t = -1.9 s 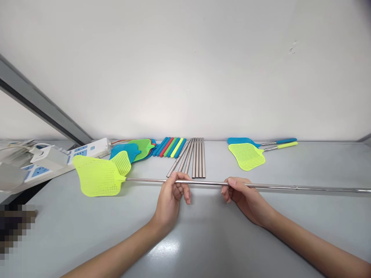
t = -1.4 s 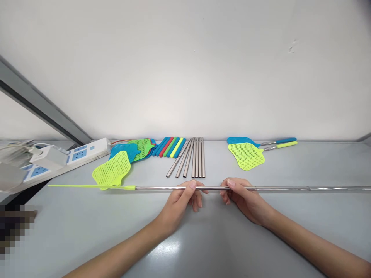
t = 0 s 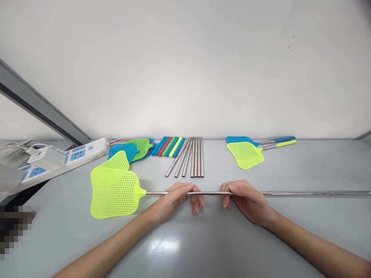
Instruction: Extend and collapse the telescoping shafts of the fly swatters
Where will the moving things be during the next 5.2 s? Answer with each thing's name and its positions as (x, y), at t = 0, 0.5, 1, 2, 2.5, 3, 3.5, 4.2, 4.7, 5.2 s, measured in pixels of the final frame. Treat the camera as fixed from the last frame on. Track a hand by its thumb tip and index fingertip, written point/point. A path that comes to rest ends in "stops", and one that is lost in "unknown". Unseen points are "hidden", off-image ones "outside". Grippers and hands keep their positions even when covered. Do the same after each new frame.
lime green telescoping fly swatter: (226, 193) (225, 197) (227, 204) (226, 194) (228, 190) (228, 188) (229, 188) (229, 193) (229, 195) (231, 197)
left hand: (194, 184)/(204, 207) (197, 188)/(206, 223) (208, 196)/(217, 236) (199, 186)/(201, 209) (180, 171)/(195, 193) (172, 172)/(186, 187) (185, 180)/(196, 195) (189, 184)/(199, 212) (193, 185)/(201, 217) (196, 186)/(203, 217)
right hand: (230, 187)/(229, 207) (227, 185)/(222, 215) (225, 192)/(223, 233) (222, 186)/(219, 206) (223, 182)/(220, 201) (225, 181)/(223, 203) (228, 180)/(224, 202) (228, 182)/(221, 211) (228, 183)/(219, 213) (225, 185)/(217, 216)

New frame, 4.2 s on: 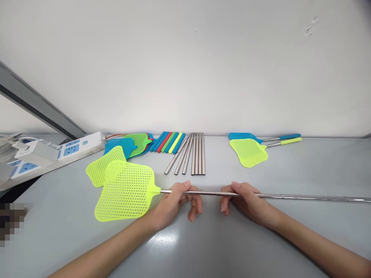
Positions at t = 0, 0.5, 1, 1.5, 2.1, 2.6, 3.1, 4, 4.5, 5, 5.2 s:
lime green telescoping fly swatter: (233, 194) (233, 196) (235, 198) (236, 199) (237, 191) (238, 188) (238, 188) (239, 191) (238, 192) (237, 189) (237, 189)
left hand: (190, 183)/(200, 213) (193, 184)/(202, 218) (197, 186)/(205, 218) (199, 189)/(208, 219) (191, 181)/(203, 206) (197, 186)/(204, 207) (185, 173)/(200, 191) (179, 174)/(194, 196) (185, 178)/(201, 204) (196, 180)/(206, 207) (194, 179)/(205, 205)
right hand: (231, 182)/(223, 213) (232, 183)/(222, 215) (229, 185)/(219, 218) (227, 185)/(220, 216) (227, 180)/(223, 204) (229, 177)/(224, 200) (229, 178)/(225, 199) (230, 179)/(222, 203) (230, 179)/(223, 207) (230, 178)/(224, 201) (229, 178)/(224, 200)

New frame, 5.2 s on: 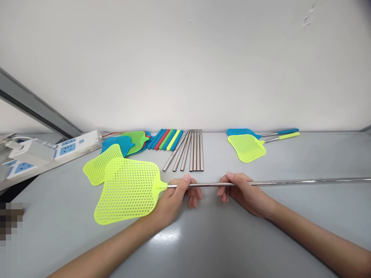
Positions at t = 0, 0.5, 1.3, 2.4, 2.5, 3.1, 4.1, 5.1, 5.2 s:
lime green telescoping fly swatter: (234, 184) (234, 184) (236, 184) (244, 186) (244, 186) (244, 186) (244, 186) (242, 189) (242, 189)
left hand: (192, 176)/(202, 201) (191, 175)/(201, 198) (192, 175)/(199, 197) (191, 175)/(199, 198) (191, 175)/(199, 198) (190, 174)/(200, 198) (191, 176)/(200, 198) (195, 186)/(208, 214) (196, 187)/(209, 214)

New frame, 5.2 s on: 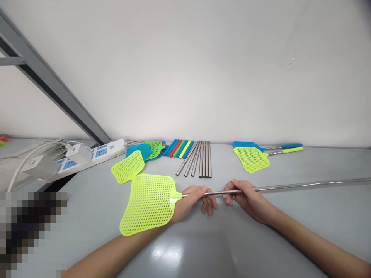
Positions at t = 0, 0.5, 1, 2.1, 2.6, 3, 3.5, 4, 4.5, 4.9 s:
lime green telescoping fly swatter: (246, 190) (247, 192) (247, 193) (242, 201) (244, 201) (245, 200) (246, 199) (246, 199) (247, 198) (249, 198)
left hand: (207, 185)/(218, 211) (210, 188)/(220, 212) (211, 188)/(220, 213) (214, 193)/(211, 220) (213, 189)/(211, 214) (213, 188)/(212, 212) (213, 188)/(214, 211) (212, 187)/(215, 209) (212, 186)/(212, 205) (212, 185)/(210, 201)
right hand: (232, 180)/(227, 197) (233, 180)/(233, 206) (232, 182)/(236, 213) (222, 189)/(219, 225) (224, 189)/(220, 222) (224, 189)/(220, 219) (223, 189)/(218, 215) (222, 188)/(213, 208) (221, 188)/(211, 203) (222, 188)/(215, 200)

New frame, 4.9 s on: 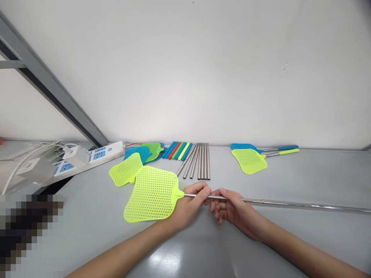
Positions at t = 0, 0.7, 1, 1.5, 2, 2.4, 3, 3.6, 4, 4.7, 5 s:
left hand: (210, 187)/(208, 203) (210, 188)/(209, 202) (205, 183)/(211, 198) (207, 184)/(211, 200) (209, 187)/(210, 205) (208, 185)/(212, 200) (210, 188)/(213, 204) (211, 188)/(210, 206) (211, 187)/(211, 200) (210, 187)/(218, 195) (210, 186)/(218, 194)

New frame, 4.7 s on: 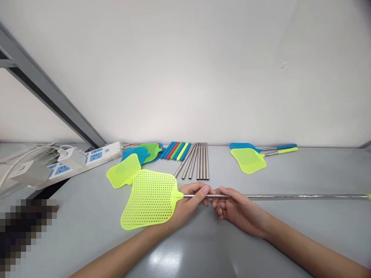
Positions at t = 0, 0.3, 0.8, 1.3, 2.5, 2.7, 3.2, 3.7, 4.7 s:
left hand: (210, 188)/(217, 196) (209, 187)/(217, 195) (210, 188)/(218, 196) (203, 185)/(198, 169) (204, 188)/(201, 172) (205, 187)/(200, 171) (211, 199)/(201, 168) (185, 175)/(188, 161) (195, 184)/(192, 162)
right hand: (221, 188)/(213, 198) (221, 188)/(214, 198) (221, 188)/(215, 198) (222, 188)/(216, 195) (223, 185)/(211, 176) (223, 185)/(211, 176) (224, 184)/(214, 175) (224, 183)/(215, 174) (226, 183)/(220, 170)

